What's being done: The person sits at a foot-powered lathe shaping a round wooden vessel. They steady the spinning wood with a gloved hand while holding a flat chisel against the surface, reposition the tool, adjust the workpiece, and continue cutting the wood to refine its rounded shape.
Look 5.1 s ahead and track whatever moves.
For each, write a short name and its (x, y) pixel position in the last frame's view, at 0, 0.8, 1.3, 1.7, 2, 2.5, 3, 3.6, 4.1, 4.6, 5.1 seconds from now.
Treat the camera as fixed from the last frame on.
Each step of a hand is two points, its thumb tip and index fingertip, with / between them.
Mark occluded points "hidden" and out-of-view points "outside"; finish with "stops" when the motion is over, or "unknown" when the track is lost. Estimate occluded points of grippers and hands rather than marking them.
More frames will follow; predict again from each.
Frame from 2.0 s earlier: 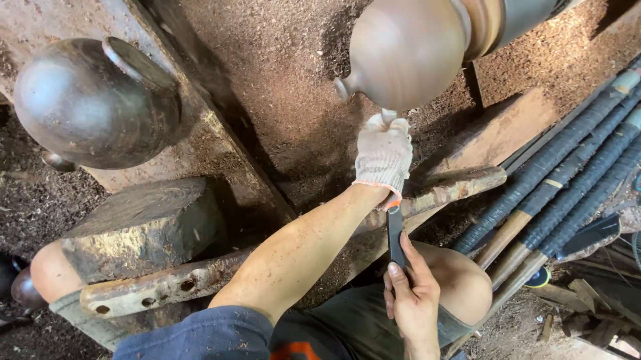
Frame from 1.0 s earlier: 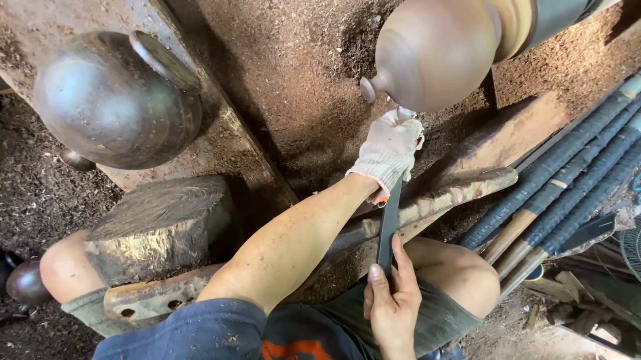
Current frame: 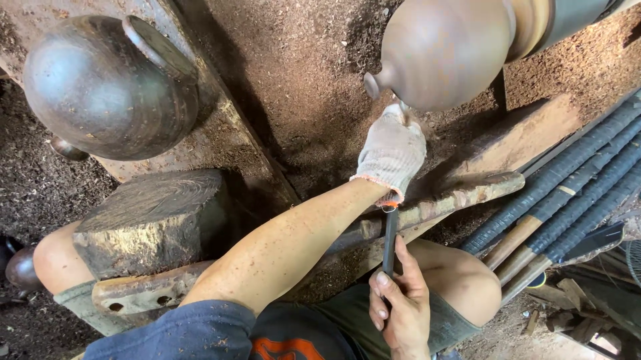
long flat steel chisel: (392, 215) (408, 207) (422, 204) (420, 205) (410, 205) (404, 211) (411, 214) (551, 305) (583, 331) (403, 229) (394, 225)
light brown round wooden vessel: (445, 52) (445, 52) (445, 52) (445, 52) (445, 52) (445, 52) (445, 52) (456, 62) (447, 65) stops
left hand: (412, 118)/(408, 114) (435, 122)/(435, 124) (449, 124)/(444, 126) (449, 122)/(444, 124) (439, 121)/(436, 124) (426, 121)/(427, 125) (426, 122)/(421, 118) (485, 152)/(475, 1) (462, 122)/(411, 72) (408, 166)/(413, 147) (410, 142)/(411, 137)
right hand: (380, 276)/(398, 238) (388, 275)/(412, 244) (405, 269)/(428, 243) (401, 267)/(425, 242) (389, 269)/(411, 241) (392, 274)/(409, 240) (411, 279)/(417, 242) (544, 343)/(527, 331) (550, 342)/(565, 324) (395, 279)/(412, 232) (398, 271)/(403, 233)

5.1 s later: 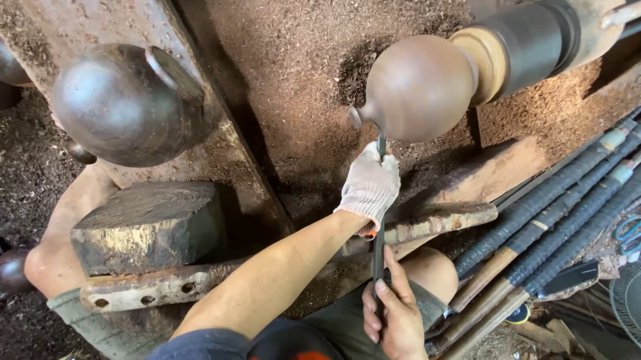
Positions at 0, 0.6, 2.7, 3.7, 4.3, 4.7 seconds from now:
long flat steel chisel: (379, 238) (385, 233) hidden (390, 300) (390, 266) (418, 224)
dark polished wooden vase: (127, 105) (127, 105) (122, 112) outside stops
wooden tool-rest bar with holes: (351, 244) (351, 244) (351, 244) (379, 249) (318, 219) (318, 219)
left hand: (394, 160)/(395, 155) (403, 159)/(407, 162) (52, 143)/(68, 145) (335, 289)/(332, 249) (448, 209)/(412, 188) (446, 157)/(440, 165)
right hand: (380, 283)/(388, 247) (379, 287)/(393, 255) outside/(191, 316) outside/(374, 353) (382, 355)/(399, 320) (400, 301)/(421, 273)

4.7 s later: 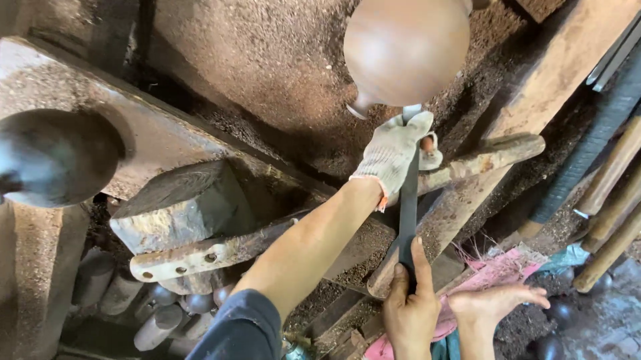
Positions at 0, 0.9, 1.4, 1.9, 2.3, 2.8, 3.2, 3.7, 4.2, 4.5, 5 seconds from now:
long flat steel chisel: (409, 195) (407, 203) (407, 214) (407, 212) (403, 211) (404, 211) (403, 211) (400, 206) (408, 200) (417, 196) (432, 194)
left hand: (430, 116)/(430, 124) (405, 118)/(403, 117) (403, 135)/(402, 137) (400, 138)/(398, 139) (368, 118)/(381, 123) (370, 121)/(378, 118) (384, 123)/(387, 123) (401, 132)/(406, 132) (411, 125)/(409, 119) (421, 125)/(422, 128) (412, 114)/(412, 121)
right hand: (400, 268)/(418, 241) (413, 267)/(423, 237) (419, 268)/(420, 234) (416, 266)/(417, 234) (420, 262)/(419, 230) (423, 259)/(418, 228) (420, 263)/(420, 232) (409, 268)/(417, 238) (408, 268)/(422, 244) (428, 273)/(439, 249) (456, 254)/(457, 226)

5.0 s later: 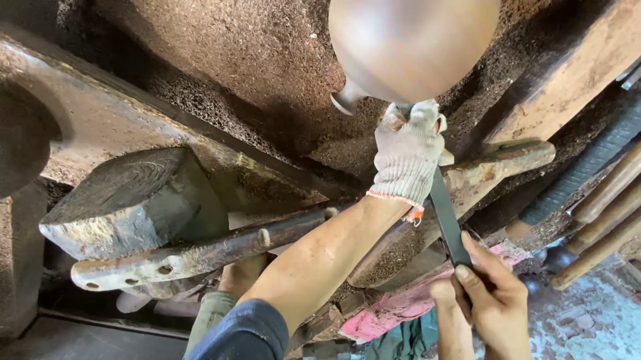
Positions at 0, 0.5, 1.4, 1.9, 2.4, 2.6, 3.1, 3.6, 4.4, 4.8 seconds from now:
long flat steel chisel: (442, 205) (452, 199) (461, 191) (428, 204) (409, 209) (391, 213) (394, 203) (388, 210) (372, 238) (382, 215)
left hand: (432, 108)/(431, 116) (445, 103)/(444, 107) (451, 94)/(460, 102) (420, 103)/(418, 114) (388, 119)/(390, 125) (384, 132)/(382, 139) (377, 116)/(382, 125) (382, 125)/(387, 122) (375, 128)/(376, 128) (381, 127)/(385, 127)
right hand: (459, 271)/(464, 240) (466, 273)/(480, 246) (479, 266)/(491, 241) (440, 271)/(449, 243) (437, 282)/(439, 249) (412, 296)/(422, 267) (413, 278)/(424, 252) (396, 292)/(408, 264) (384, 300)/(391, 263) (391, 300)/(403, 268)

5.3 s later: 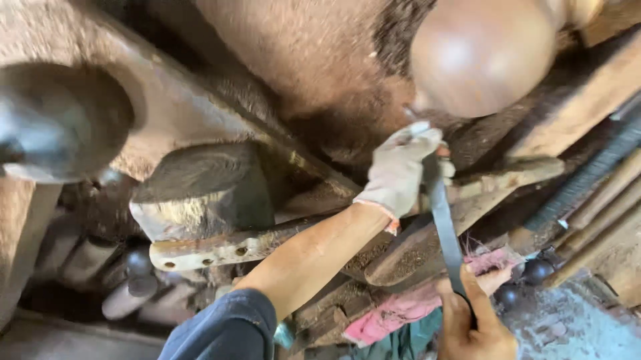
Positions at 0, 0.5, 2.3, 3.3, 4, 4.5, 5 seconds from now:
long flat steel chisel: (441, 210) outside outside hidden hidden hidden hidden
narrow round-tipped steel chisel: hidden hidden outside (450, 214) (447, 221) (446, 226) (447, 228)
wooden tool-rest bar with holes: (320, 224) (320, 224) (346, 258) (459, 207) stops
left hand: (431, 135)/(432, 130) (404, 105)/(416, 97) (342, 292)/(331, 279) (448, 128)/(454, 141) (440, 125)/(447, 139) stops
right hand: (444, 293)/(464, 273) outside outside (452, 253)/(467, 203) (450, 254)/(463, 206) (446, 250)/(456, 205) (449, 251)/(462, 208)

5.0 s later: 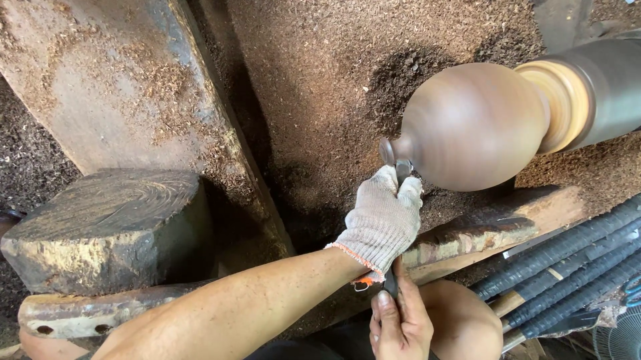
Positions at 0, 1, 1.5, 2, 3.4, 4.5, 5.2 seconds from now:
narrow round-tipped steel chisel: (391, 272) (393, 270) (396, 271) (414, 236) (411, 227) stops
left hand: (416, 179)/(411, 191) (414, 180)/(407, 184) (417, 185)/(405, 187) (403, 186)/(406, 184) (394, 175)/(401, 174) (394, 174)/(400, 172) (391, 174)/(397, 176)
right hand: (380, 296)/(398, 259) (389, 301)/(399, 260) (396, 305)/(405, 260) (429, 291)/(425, 260) (421, 283)/(421, 247) stops

